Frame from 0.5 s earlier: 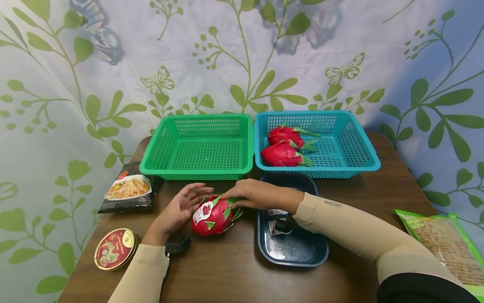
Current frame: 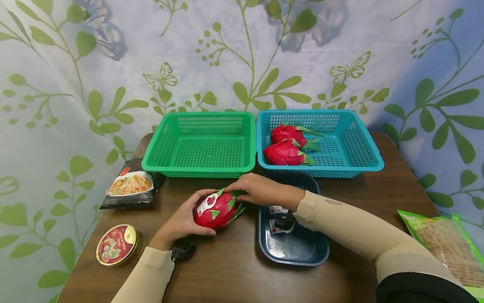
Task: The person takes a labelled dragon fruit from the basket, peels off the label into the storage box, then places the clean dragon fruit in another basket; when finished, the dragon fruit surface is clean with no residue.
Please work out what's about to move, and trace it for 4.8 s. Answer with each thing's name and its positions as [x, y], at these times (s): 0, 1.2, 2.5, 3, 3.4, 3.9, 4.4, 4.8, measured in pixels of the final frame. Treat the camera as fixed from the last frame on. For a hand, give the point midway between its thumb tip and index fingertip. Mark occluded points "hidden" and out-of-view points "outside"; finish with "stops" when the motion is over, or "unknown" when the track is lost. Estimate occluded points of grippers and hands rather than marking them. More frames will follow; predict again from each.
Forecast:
red dragon fruit: [216, 210] [213, 205] [217, 202] [217, 203] [216, 204] [229, 186] [322, 143] [338, 146]
white and red sticker label: [207, 203] [216, 212] [287, 247] stops
left hand: [217, 212] [219, 206] [219, 205] [219, 206] [216, 207] [233, 188] [327, 144] [346, 146]
right hand: [233, 198] [227, 208] [317, 198] [348, 171] [351, 170] [352, 169] [352, 171] [351, 173]

